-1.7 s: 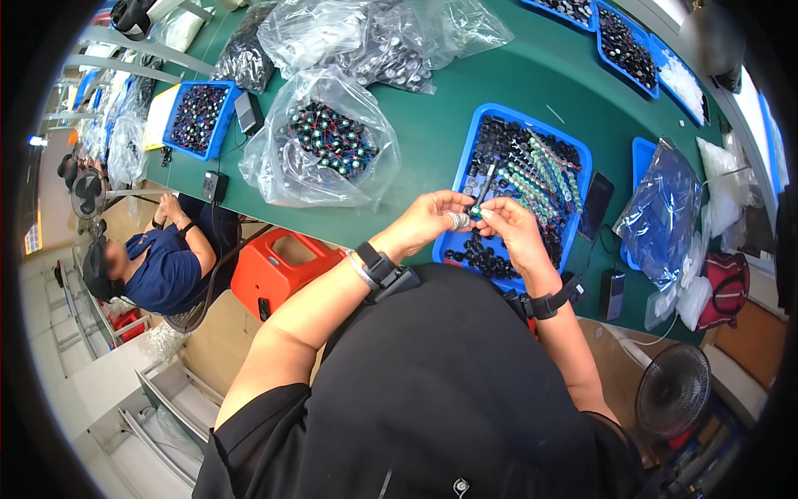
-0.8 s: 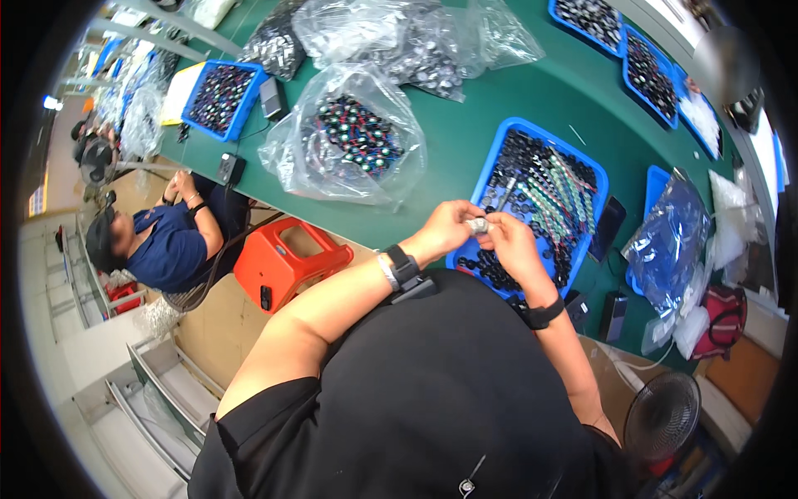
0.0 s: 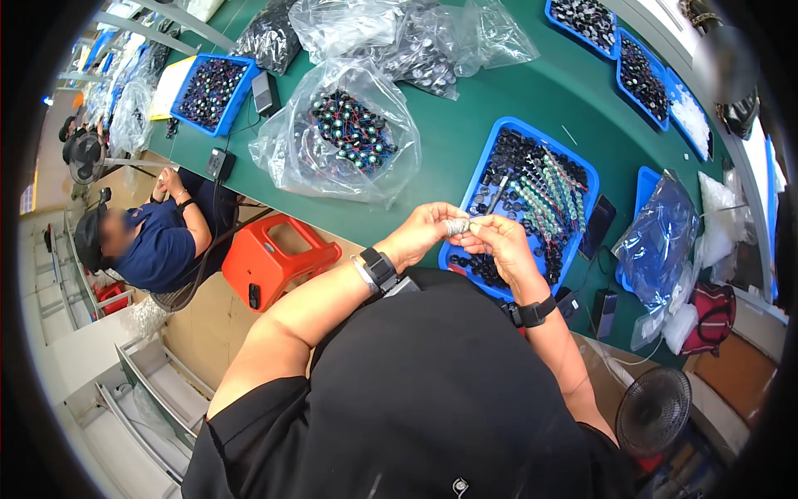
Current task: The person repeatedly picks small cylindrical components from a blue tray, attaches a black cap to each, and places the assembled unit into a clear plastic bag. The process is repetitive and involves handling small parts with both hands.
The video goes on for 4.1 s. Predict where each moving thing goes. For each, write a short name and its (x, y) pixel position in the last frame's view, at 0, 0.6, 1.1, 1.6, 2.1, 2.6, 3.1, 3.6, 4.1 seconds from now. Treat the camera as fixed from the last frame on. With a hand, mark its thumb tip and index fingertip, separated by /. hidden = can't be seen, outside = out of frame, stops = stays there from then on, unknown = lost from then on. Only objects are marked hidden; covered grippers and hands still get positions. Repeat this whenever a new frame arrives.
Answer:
small black-capped component: (470, 225) (466, 202) (463, 214) (461, 216) (453, 214) (433, 208) hidden hidden hidden
short green circuit board strip: hidden hidden (470, 220) (469, 214) (480, 210) (491, 208) (491, 214) (509, 232) (514, 243)
left hand: (463, 222)/(468, 220) (456, 204)/(457, 191) (456, 218)/(459, 203) (453, 214)/(460, 209) (450, 214)/(456, 208) (431, 210)/(434, 207) (392, 163)/(392, 154) (448, 206)/(462, 192) (482, 237)/(487, 228)
right hand: (477, 224)/(470, 223) (472, 206)/(471, 200) (476, 210)/(468, 213) (471, 211)/(464, 214) (489, 207)/(482, 205) (498, 205)/(493, 204) (497, 216)/(493, 211) (516, 233)/(512, 227) (520, 245)/(514, 239)

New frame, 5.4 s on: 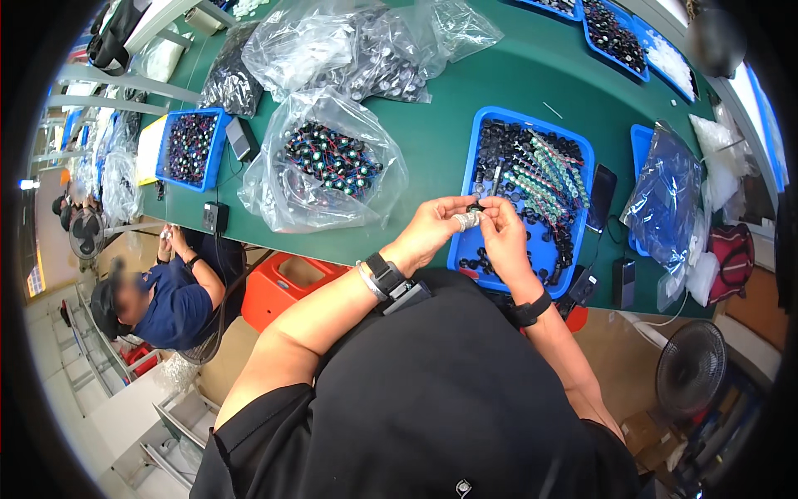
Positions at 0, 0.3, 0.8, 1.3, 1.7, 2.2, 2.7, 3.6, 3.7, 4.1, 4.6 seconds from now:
slim metal hand tool: (495, 182) (495, 182) (495, 182) (495, 182) (495, 182) (495, 182) (495, 182) (497, 182) (498, 182) (503, 178) (482, 197)
small black-capped component: (475, 207) (473, 204) (478, 204) (482, 207) (481, 205) (486, 204) (486, 204) (430, 220) (428, 219) (439, 208) (461, 215)
left hand: (472, 218)/(474, 200) (465, 211)/(469, 198) (473, 217)/(477, 197) (476, 219)/(481, 201) (478, 215)/(481, 197) (481, 213)/(485, 196) (480, 213)/(481, 200) (428, 219)/(430, 215) (425, 217)/(427, 212) (442, 215)/(439, 196) (461, 227)/(456, 196)
right hand: (480, 216)/(482, 205) (476, 210)/(478, 200) (485, 211)/(487, 200) (490, 210)/(491, 201) (493, 207)/(489, 196) (496, 207)/(495, 195) (491, 212)/(489, 201) (491, 190)/(504, 183) (491, 191)/(503, 183) (498, 191)/(505, 191) (476, 213)/(472, 215)

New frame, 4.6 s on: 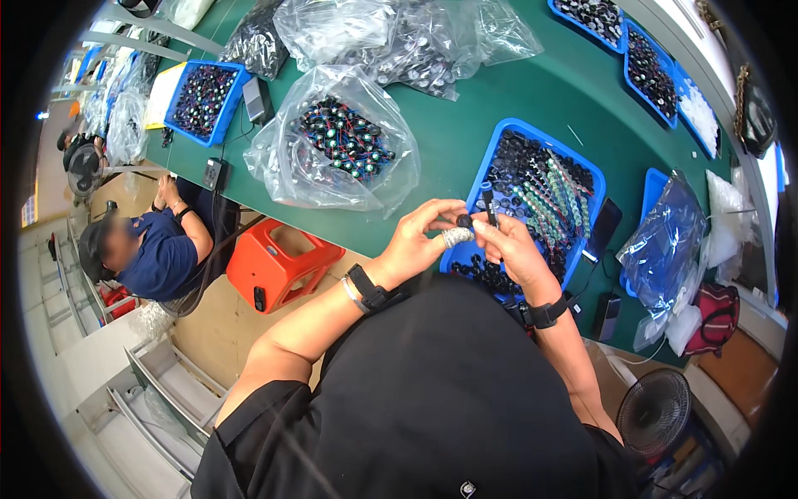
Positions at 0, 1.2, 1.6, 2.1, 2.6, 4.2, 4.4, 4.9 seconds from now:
slim metal hand tool: (490, 210) (501, 227) stops
small black-capped component: hidden hidden hidden (501, 210) (493, 216) (490, 225) (487, 226) (488, 233)
green circuit board strip: hidden (538, 215) (541, 226) (521, 212) (501, 222) (500, 229) (498, 230) hidden
left hand: (463, 235)/(465, 204) (455, 210)/(459, 195) (474, 227)/(480, 218) (492, 202)/(503, 199) (490, 225)/(496, 208) (486, 236)/(494, 217) (484, 238)/(491, 218) (484, 229)/(487, 224)
right hand: (480, 224)/(476, 224) (539, 223)/(547, 217) (541, 226)/(551, 224) (526, 224)/(521, 221) (508, 230)/(503, 219) (502, 229)/(499, 230) (498, 231)/(497, 231) (492, 236)/(488, 232)

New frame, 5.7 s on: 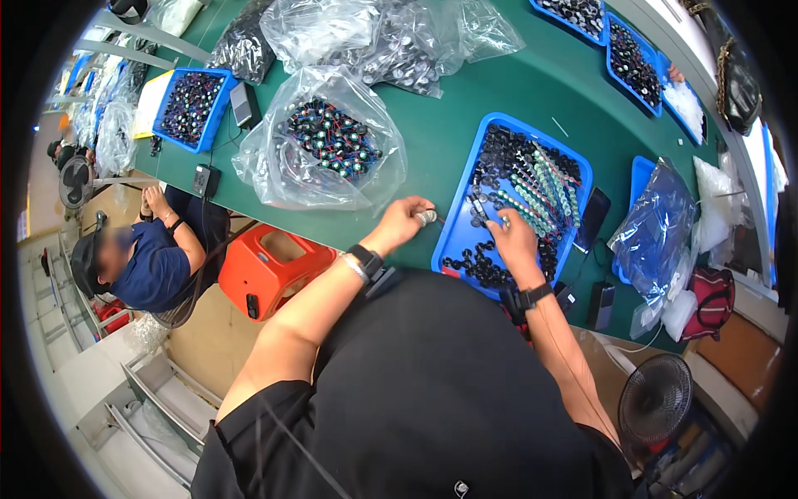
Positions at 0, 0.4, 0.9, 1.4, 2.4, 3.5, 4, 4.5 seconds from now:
slim metal hand tool: (481, 211) (485, 207) (444, 210) hidden hidden (498, 217) stops
small black-capped component: (433, 216) (431, 206) (434, 206) (440, 208) (458, 212) hidden hidden hidden
green circuit board strip: hidden hidden hidden hidden hidden (516, 231) (509, 231) (497, 212)
left hand: (427, 211)/(429, 201) (422, 212)/(424, 194) (428, 214)/(431, 199) (425, 214)/(429, 203) (458, 226)/(461, 205) (448, 214)/(454, 200) (479, 215)/(481, 208) (479, 216)/(485, 196)
right hand: (491, 227)/(499, 221) (484, 220)/(492, 215) (449, 220)/(454, 210) (435, 214)/(433, 218) (467, 210)/(461, 209) (516, 230)/(510, 231) (512, 232)/(502, 229) (500, 216)/(492, 212)

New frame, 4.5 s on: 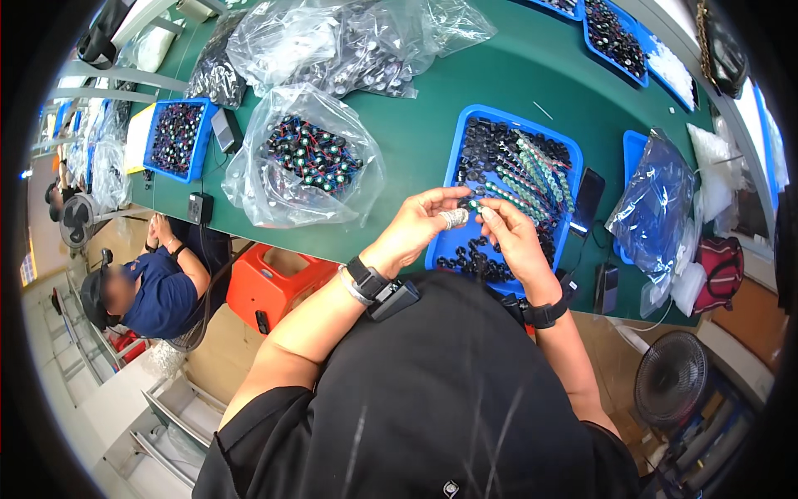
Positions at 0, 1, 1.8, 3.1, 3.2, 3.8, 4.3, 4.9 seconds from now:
small black-capped component: (471, 203) (452, 196) hidden hidden hidden hidden hidden hidden
small black-capped component: hidden hidden hidden (482, 209) (480, 214) (467, 222) (470, 218) (462, 217)
green circuit board strip: (481, 208) (460, 223) hidden (492, 212) (489, 217) (478, 224) (481, 222) (469, 228)
left hand: (463, 215)/(468, 194) (442, 193)/(441, 182) (324, 155)/(318, 144) (472, 220)/(478, 202) (472, 225)/(479, 204) (462, 237)/(473, 211) (465, 235)/(475, 208) (461, 210)/(461, 201)
right hand: (485, 212)/(477, 208) (459, 227)/(456, 232) (489, 223)/(499, 211) (496, 215)/(488, 212) (492, 217)/(485, 215) (478, 224)/(477, 227) (483, 223)/(485, 222) (469, 231)/(467, 228)

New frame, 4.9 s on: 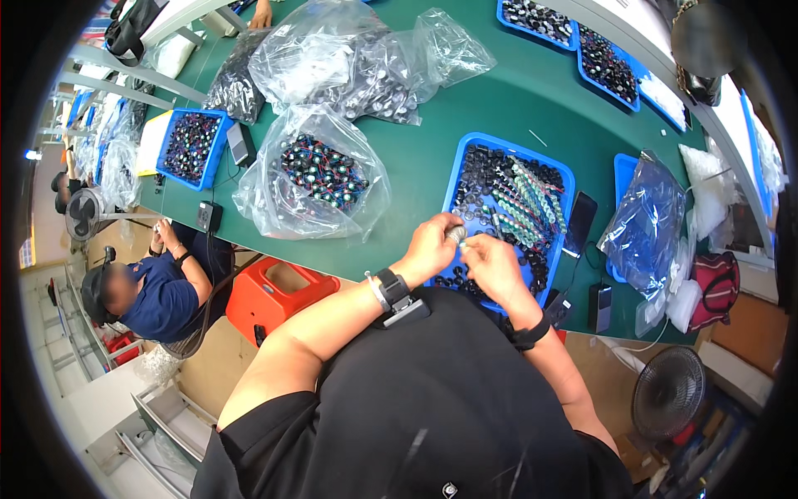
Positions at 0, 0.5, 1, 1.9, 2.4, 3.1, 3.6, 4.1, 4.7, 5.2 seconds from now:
slim metal hand tool: hidden hidden hidden hidden hidden hidden hidden hidden (493, 216) (435, 223)
small black-capped component: (459, 236) (409, 208) hidden hidden hidden hidden hidden hidden hidden hidden
small black-capped component: hidden hidden hidden (486, 236) (482, 235) (474, 236) (473, 236) (458, 218) (420, 233) (420, 224)
green circuit board strip: (465, 246) (494, 241) (504, 245) (493, 235) (490, 236) (485, 240) (483, 240) (473, 238) hidden hidden
left hand: (458, 229)/(459, 222) (402, 206)/(406, 199) (338, 155)/(328, 133) (481, 236)/(485, 227) (470, 236)/(474, 220) (468, 243)/(476, 227) (469, 246)/(476, 227) (454, 218)/(453, 211) (417, 231)/(417, 223) (413, 236)/(415, 216)
right hand: (465, 249)/(463, 246) (494, 245)/(493, 242) (501, 246)/(500, 244) (495, 236)/(486, 231) (492, 236)/(487, 231) (486, 240)/(484, 235) (482, 238)/(482, 239) (475, 242)/(473, 241) (490, 227)/(500, 219) (446, 232)/(453, 228)

